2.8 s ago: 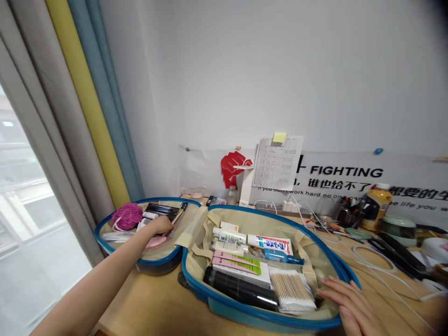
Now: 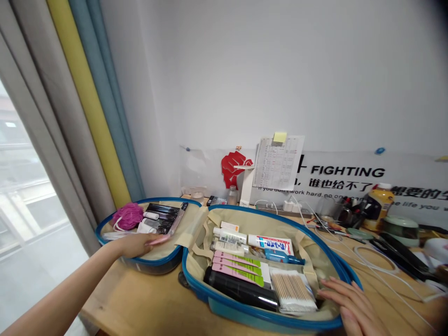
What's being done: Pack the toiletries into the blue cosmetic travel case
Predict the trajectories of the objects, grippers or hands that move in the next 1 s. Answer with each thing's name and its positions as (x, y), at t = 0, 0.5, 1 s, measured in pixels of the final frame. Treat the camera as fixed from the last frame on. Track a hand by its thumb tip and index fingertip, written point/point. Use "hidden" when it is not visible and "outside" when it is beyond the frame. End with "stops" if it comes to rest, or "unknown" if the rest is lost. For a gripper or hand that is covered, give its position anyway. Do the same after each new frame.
round pink powder puff: (159, 240) (223, 244) (228, 267)
left hand: (153, 247)/(165, 235) (203, 255)/(217, 236) (224, 274)/(239, 246)

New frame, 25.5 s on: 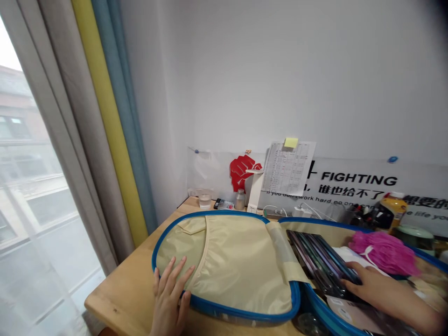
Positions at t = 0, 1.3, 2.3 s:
left hand: (185, 287)/(192, 267) (194, 279)/(194, 259) (193, 279)/(194, 258)

